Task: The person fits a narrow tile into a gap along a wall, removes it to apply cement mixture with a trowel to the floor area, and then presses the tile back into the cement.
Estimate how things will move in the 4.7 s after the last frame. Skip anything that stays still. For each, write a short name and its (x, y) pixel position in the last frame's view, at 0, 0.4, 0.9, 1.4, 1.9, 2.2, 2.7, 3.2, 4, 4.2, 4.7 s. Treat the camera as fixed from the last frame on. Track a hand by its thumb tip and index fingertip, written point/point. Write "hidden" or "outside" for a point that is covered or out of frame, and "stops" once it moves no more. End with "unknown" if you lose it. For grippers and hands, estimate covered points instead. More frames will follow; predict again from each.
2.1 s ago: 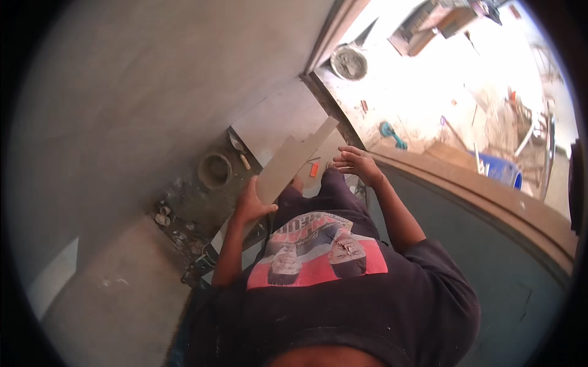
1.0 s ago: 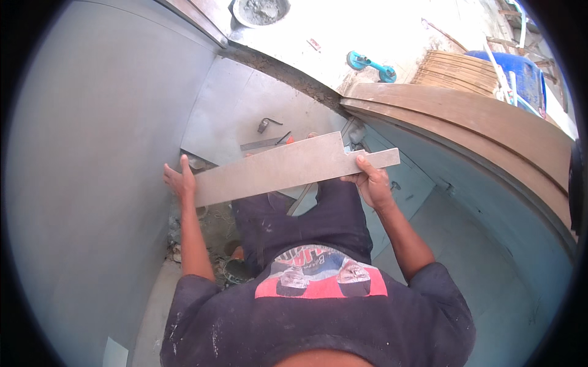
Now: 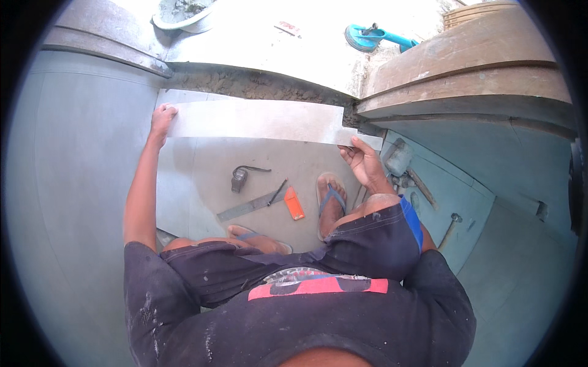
narrow notched grey tile: (266, 120) (270, 104) (277, 97) (279, 94) (284, 94) (284, 95) (284, 94) (284, 92) (281, 91) (284, 93) (267, 113)
left hand: (175, 108)/(175, 105) (192, 88)/(192, 82) (210, 81)/(207, 75) (213, 77)/(207, 72) (216, 74)/(207, 69) (217, 75)/(207, 69) (218, 74)/(207, 69) (220, 74)/(207, 68) (209, 68)/(207, 72) (214, 68)/(211, 73) (194, 79)/(193, 86)
right hand: (355, 139)/(348, 136) (350, 131)/(347, 132) (354, 128)/(351, 130) (354, 125)/(352, 128) (354, 135)/(358, 134) (358, 130)/(364, 123) (355, 128)/(358, 123) (356, 128)/(358, 123) (353, 129)/(357, 117) (356, 130)/(359, 120) (337, 155)/(340, 148)

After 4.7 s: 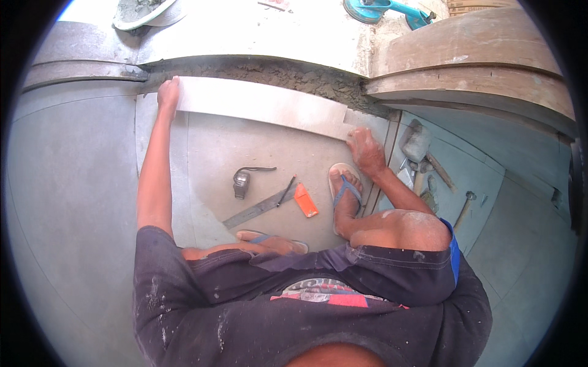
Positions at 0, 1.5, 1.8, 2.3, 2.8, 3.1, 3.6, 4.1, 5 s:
narrow notched grey tile: (266, 104) (270, 119) stops
left hand: (176, 77)/(177, 85) (178, 94)/(178, 99) (179, 93)/(179, 99) (180, 94)/(179, 100) (179, 93)/(180, 100) (181, 94)/(183, 100) (178, 97)/(180, 104) (180, 96)/(179, 101) (183, 96)/(183, 100)
right hand: (350, 144)/(353, 135) (336, 98)/(329, 93) (339, 101)/(332, 95) (326, 95)/(320, 93) (332, 93)/(329, 85) (320, 83)/(313, 77) (300, 87)/(294, 83) (291, 90)/(288, 84) (291, 88)/(287, 78)

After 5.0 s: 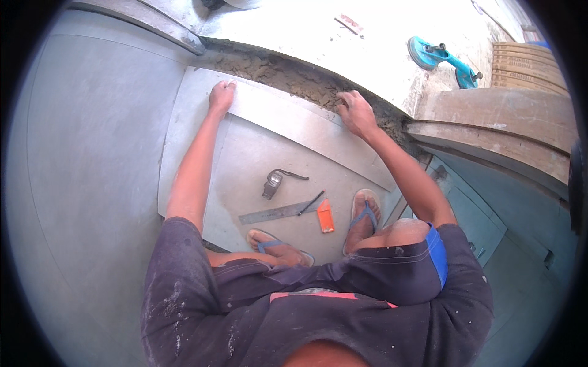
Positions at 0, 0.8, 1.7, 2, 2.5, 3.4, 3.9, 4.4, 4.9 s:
narrow notched grey tile: (311, 128) (316, 124) (331, 100) (328, 98) (329, 97) (336, 99) stops
left hand: (234, 82)/(231, 86) (232, 76)/(231, 82) (250, 59)/(246, 65) (248, 59)/(243, 62) (249, 56)/(242, 58) (259, 55)/(251, 57) stops
right hand: (342, 107)/(340, 97) (358, 167)/(367, 135) (380, 140)/(386, 110) (382, 144)/(395, 123) (391, 146)/(402, 132) (395, 149)/(404, 136) stops

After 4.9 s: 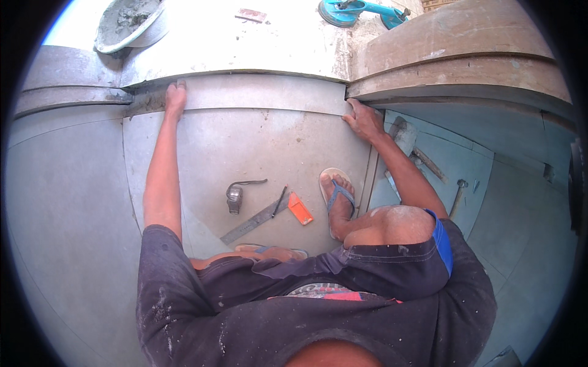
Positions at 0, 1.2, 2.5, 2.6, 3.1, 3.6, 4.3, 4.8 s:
right hand: (346, 118)/(350, 102) (345, 115)/(350, 102) (361, 128)/(363, 120) (362, 128)/(364, 120) (360, 127)/(360, 119) (357, 120)/(363, 108) (351, 117)/(360, 110) (351, 115)/(357, 107)

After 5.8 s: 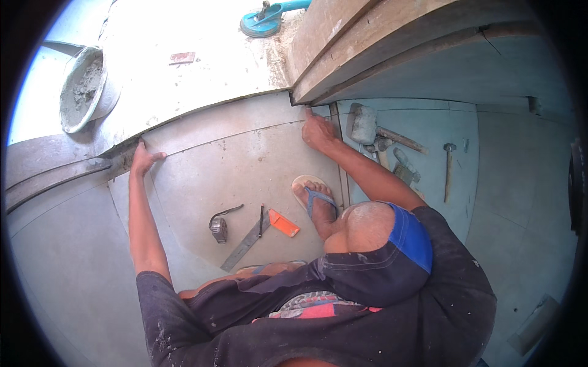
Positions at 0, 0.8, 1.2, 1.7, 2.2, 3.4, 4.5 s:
left hand: (163, 155)/(144, 140) (154, 152)/(150, 139) (152, 149)/(150, 140) (160, 157)/(150, 142) stops
right hand: (308, 126)/(310, 109) (315, 121)/(317, 104) (317, 118)/(316, 103) (317, 117)/(316, 103) (316, 117)/(314, 103) (315, 120)/(313, 106) (315, 156)/(313, 148)

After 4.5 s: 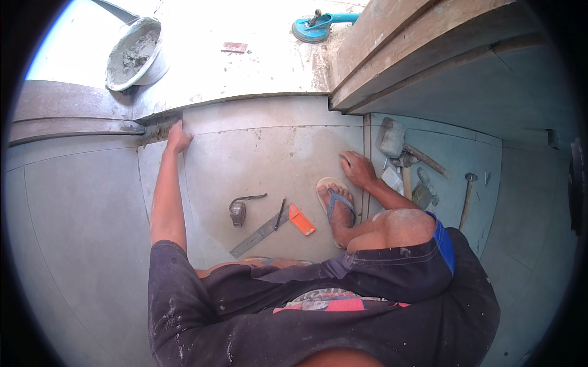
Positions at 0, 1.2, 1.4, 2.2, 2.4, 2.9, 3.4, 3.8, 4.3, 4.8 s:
left hand: (191, 134)/(180, 121) (319, 199)/(326, 178) (324, 221)/(333, 199) (334, 267)/(338, 263) (335, 267)/(341, 263) (333, 267)/(338, 262) (331, 234)/(333, 224) (247, 142)/(239, 134) (201, 133)/(183, 122) (200, 137)/(179, 125)

